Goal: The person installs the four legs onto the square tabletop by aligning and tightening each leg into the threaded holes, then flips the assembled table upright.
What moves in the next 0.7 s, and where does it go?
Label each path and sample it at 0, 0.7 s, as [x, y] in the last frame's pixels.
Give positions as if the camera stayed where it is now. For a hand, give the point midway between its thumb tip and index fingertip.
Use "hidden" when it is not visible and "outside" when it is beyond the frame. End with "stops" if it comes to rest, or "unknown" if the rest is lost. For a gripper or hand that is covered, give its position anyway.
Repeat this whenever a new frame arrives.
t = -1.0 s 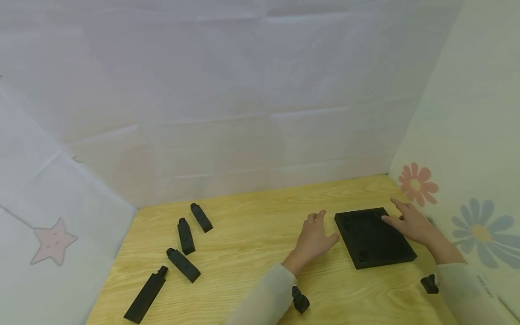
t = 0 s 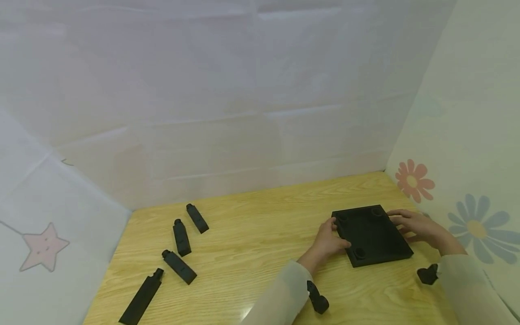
black square tabletop: [371, 235] [354, 236]
left hand: [337, 231] [319, 230]
right hand: [383, 216] [367, 223]

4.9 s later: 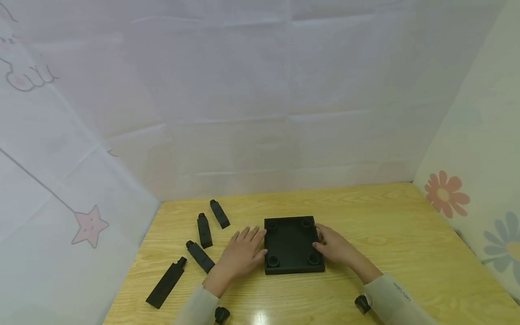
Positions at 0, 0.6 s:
left hand: [259, 241] [218, 250]

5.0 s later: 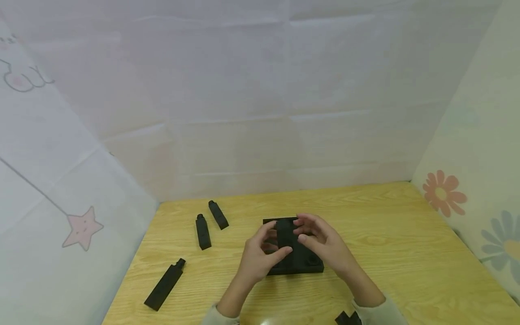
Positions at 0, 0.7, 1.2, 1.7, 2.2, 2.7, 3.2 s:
black table leg: [285, 237] [295, 237] [296, 236] [305, 230] [308, 222] [311, 216] [314, 210]
left hand: [280, 235] [286, 233] [286, 235] [273, 239] [262, 241] stops
right hand: [292, 227] [289, 227] [291, 226] [300, 216] [305, 209] [307, 203] [309, 197]

